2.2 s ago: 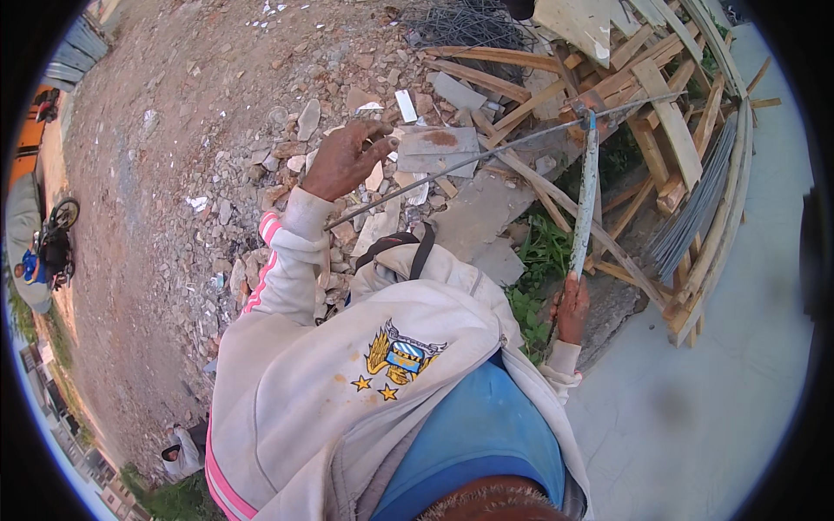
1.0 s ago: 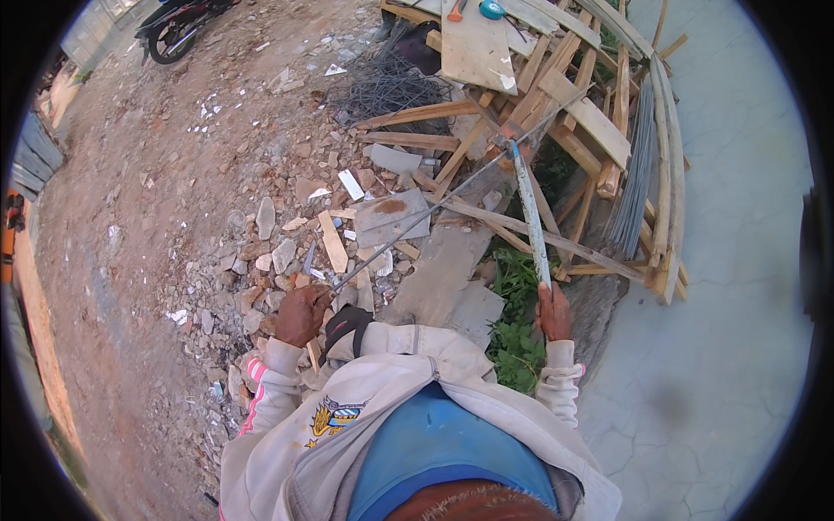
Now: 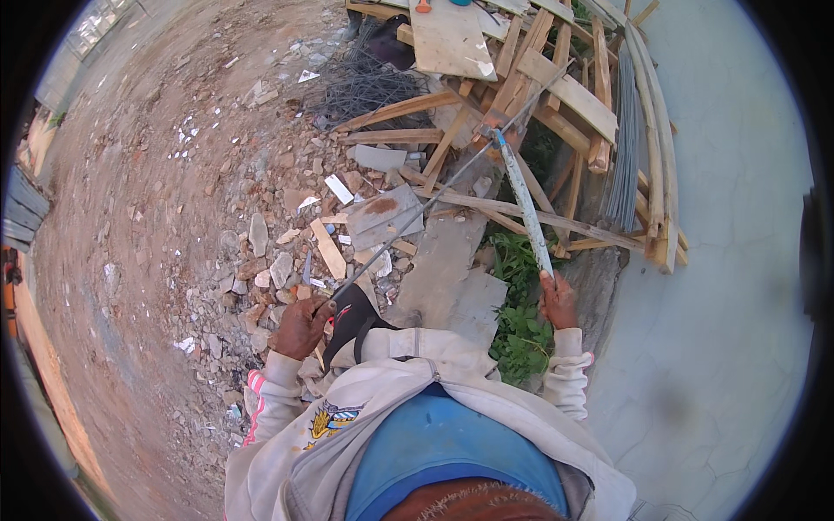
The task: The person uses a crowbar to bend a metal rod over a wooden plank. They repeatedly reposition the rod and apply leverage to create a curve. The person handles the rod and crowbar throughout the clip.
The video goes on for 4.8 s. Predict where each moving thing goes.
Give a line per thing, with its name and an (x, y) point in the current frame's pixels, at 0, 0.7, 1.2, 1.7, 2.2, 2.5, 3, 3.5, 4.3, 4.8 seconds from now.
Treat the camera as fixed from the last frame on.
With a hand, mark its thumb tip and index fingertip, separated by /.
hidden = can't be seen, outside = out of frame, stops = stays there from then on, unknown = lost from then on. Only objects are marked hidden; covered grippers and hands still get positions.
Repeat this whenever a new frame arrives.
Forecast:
gray steel rebar rod: (472, 162) (413, 128) (428, 122) (444, 113) (448, 94) (452, 97) (462, 105) (463, 101) (471, 109) (477, 123)
white crowbar with blue hooked head: (525, 206) (500, 218) (515, 306) (461, 303) (389, 262) (387, 267) (363, 227) (366, 236) (415, 221) (387, 222)
left hand: (332, 306)/(328, 311) (280, 158)/(279, 160) (278, 170)/(276, 176) (293, 108)/(291, 110) (347, 42)/(347, 42) (348, 48)/(349, 48) (370, 35)/(370, 36) (370, 31)/(368, 31) (372, 68)/(378, 75) (371, 77)/(377, 79)
right hand: (544, 272)/(541, 282) (470, 285)/(464, 302) (421, 422)/(426, 439) (345, 402)/(347, 417) (244, 284)/(240, 301) (248, 290)/(245, 309) (234, 246)/(230, 265) (223, 233)/(217, 247) (313, 230)/(317, 254) (342, 175)/(328, 183)

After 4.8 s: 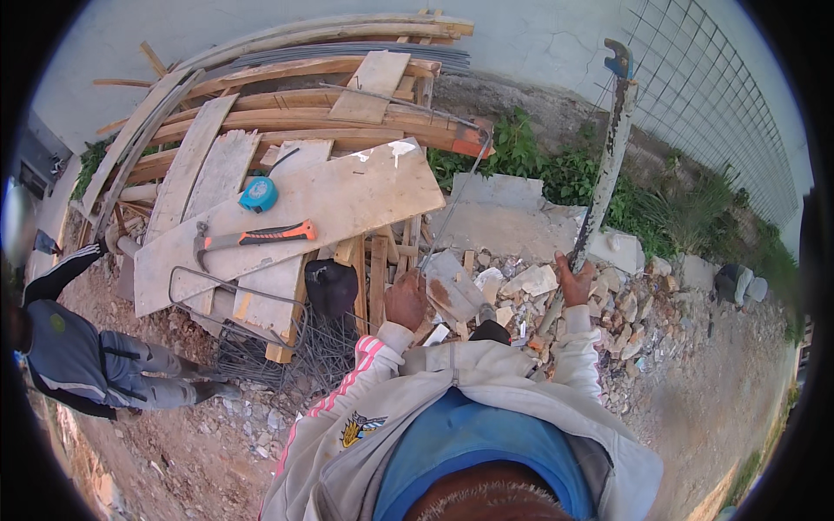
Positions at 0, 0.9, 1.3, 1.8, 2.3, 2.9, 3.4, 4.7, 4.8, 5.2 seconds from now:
gray steel rebar rod: (483, 148) (505, 103) outside (388, 4) (466, 104) (465, 123) (460, 121) (447, 130) stops
white crowbar with blue hooked head: (605, 189) (570, 118) (574, 73) (540, 57) (579, 103) (550, 112) (558, 116) (543, 139) (539, 147) (546, 146)
left hand: (421, 279)/(417, 275) (457, 274)/(448, 280) (333, 373)/(332, 381) (365, 357)/(378, 373) (391, 287)/(386, 309) (398, 265)/(389, 281) (365, 250)/(350, 254) (435, 148)/(430, 142) stops
right hand: (557, 254)/(564, 264) (547, 188)/(556, 195) (557, 141)/(563, 150) (537, 109)/(527, 103) (595, 178)/(599, 184) (582, 172)/(588, 174) (585, 188)/(592, 194) (595, 170)/(600, 167) (592, 172)/(598, 167) (586, 147)/(589, 141)

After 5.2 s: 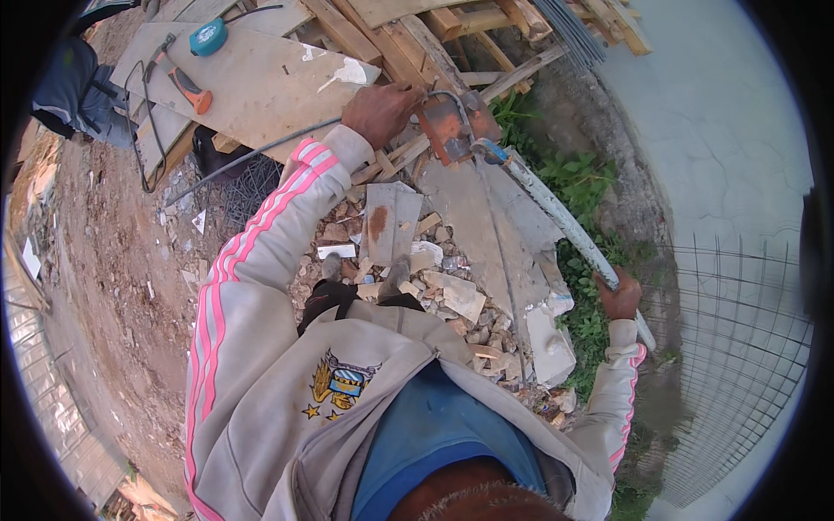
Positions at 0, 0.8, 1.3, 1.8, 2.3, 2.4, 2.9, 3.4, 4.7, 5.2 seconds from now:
gray steel rebar rod: (456, 99) (455, 99) (460, 103) (468, 104) (476, 105) (476, 107) (473, 108) (484, 114) stops
white crowbar with blue hooked head: (567, 224) (572, 197) (575, 197) (560, 258) (523, 268) (523, 260) (525, 264) (505, 273) (469, 278) (462, 272)
left hand: (409, 107)/(418, 95) (410, 111)/(418, 97) (413, 106)/(421, 94) (426, 97)/(431, 90) (437, 97)/(435, 91) (437, 99)/(435, 94) (431, 101)/(431, 97) (444, 94)/(445, 93) (452, 136)/(452, 93) (449, 141)/(449, 97)
right hand: (598, 275)/(609, 275) (627, 222)/(633, 215) (628, 234)/(635, 225) (569, 320)/(583, 319) (504, 347)/(526, 346) (508, 353)/(525, 345) (515, 359)/(535, 347) (474, 369)/(497, 365) (410, 354)/(429, 353) (402, 354)/(423, 352)

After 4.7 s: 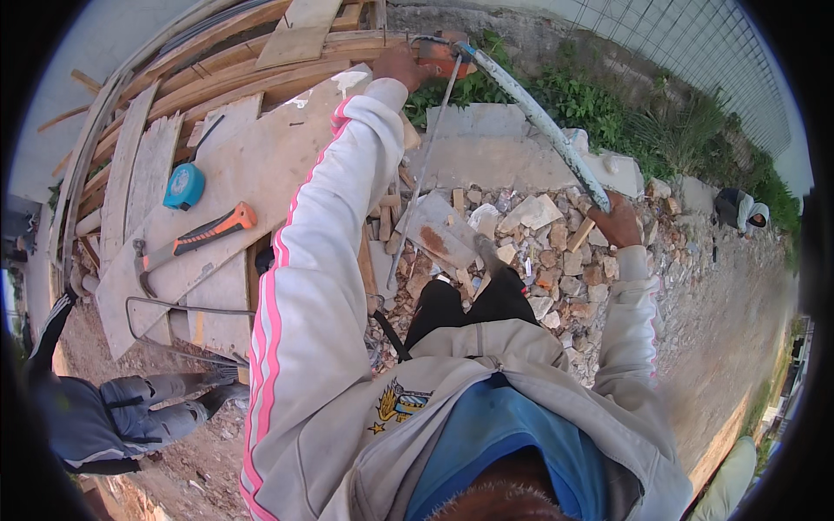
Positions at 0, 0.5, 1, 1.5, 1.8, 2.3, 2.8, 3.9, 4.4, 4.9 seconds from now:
white crowbar with blue hooked head: (550, 128) (544, 128) (532, 123) (535, 126) (534, 119) (538, 118) (541, 108) (541, 121) stops
left hand: (440, 70)/(403, 57) (442, 73)/(404, 61) (428, 105)/(393, 67) (412, 215)/(407, 191) (408, 214)/(402, 197) (412, 217)/(401, 197) (412, 223)/(398, 176) (407, 239)/(400, 212) (391, 223)/(385, 209) (403, 225)/(392, 209)

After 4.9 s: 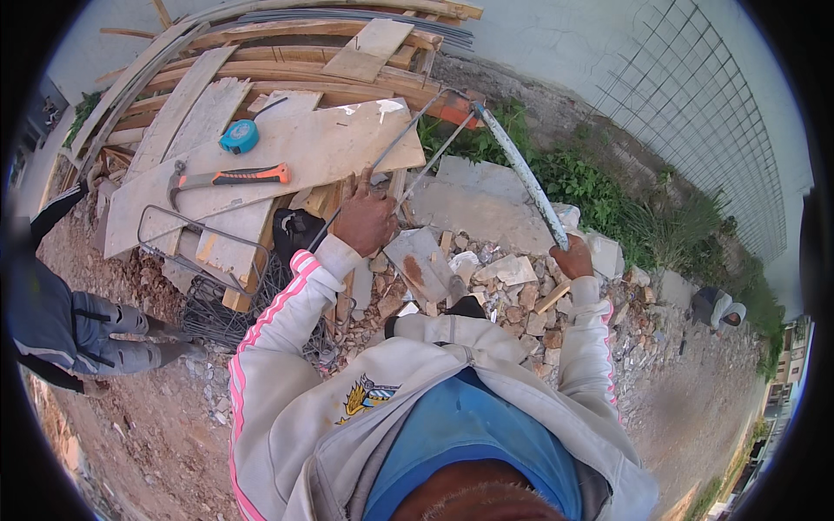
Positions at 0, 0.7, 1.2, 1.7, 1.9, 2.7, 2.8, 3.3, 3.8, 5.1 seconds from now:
gray steel rebar rod: (459, 94) (470, 83) outside outside (463, 5) outside outside (381, 3) (351, 13) (365, 24)
white crowbar with blue hooked head: (525, 176) (550, 147) (508, 93) (560, 79) (588, 80) (537, 95) (535, 85) (522, 88) (530, 71) (518, 80)
left hand: (391, 222)/(387, 208) (428, 198)/(422, 193) (467, 122)/(471, 139) (466, 124)/(462, 143) (457, 96)/(464, 114) (511, 88)/(512, 94) (516, 89)/(509, 93) (509, 110)/(499, 111) (319, 58)/(309, 60) (338, 27)/(349, 33)
right hand: (554, 251)/(560, 244) (524, 204)/(530, 209) (501, 162)/(495, 149) (546, 114)/(549, 119) (562, 105)/(565, 104) (541, 140)/(528, 132) (540, 136)/(526, 128) (529, 134)/(528, 133) (525, 120)/(522, 118) (510, 111)/(512, 111)

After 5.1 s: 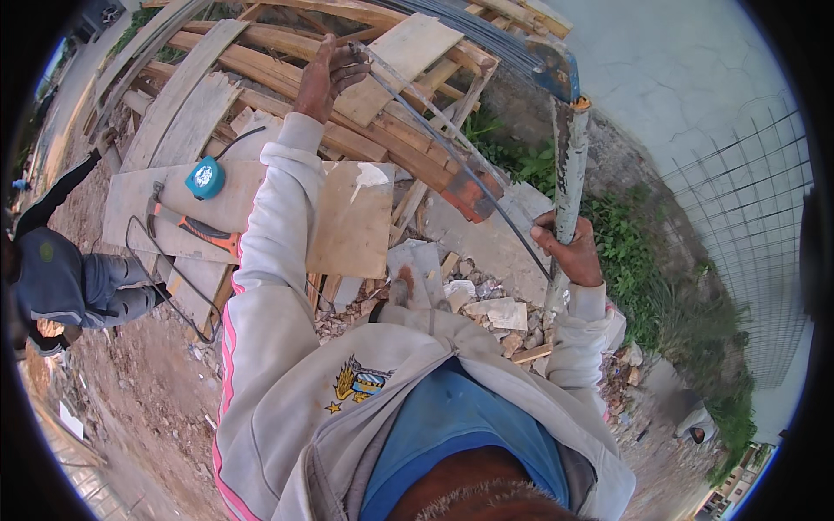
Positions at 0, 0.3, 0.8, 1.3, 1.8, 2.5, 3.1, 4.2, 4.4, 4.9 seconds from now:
gray steel rebar rod: (365, 51) (351, 63) (359, 87) (359, 80) (343, 76) (350, 75) (361, 76) (372, 74) (367, 68) (357, 66)
white crowbar with blue hooked head: (568, 189) (523, 198) (465, 231) (550, 205) (541, 191) (539, 188) (544, 194) (550, 196) (555, 198) (564, 199)
left hand: (336, 42)/(357, 48) (336, 51)/(355, 50) (338, 89)/(339, 91) (340, 100)/(333, 96) (325, 92)/(313, 93) (386, 103)/(348, 74) (395, 105)/(354, 73) unknown
right hand: (533, 234)/(538, 230) (520, 243)/(527, 230) (502, 249)/(507, 226) (545, 256)/(554, 250) (536, 244)/(545, 246) (526, 237)/(538, 240) (525, 241)/(534, 247) (528, 245)/(536, 251) (529, 247)/(537, 253) (537, 246)/(546, 257)

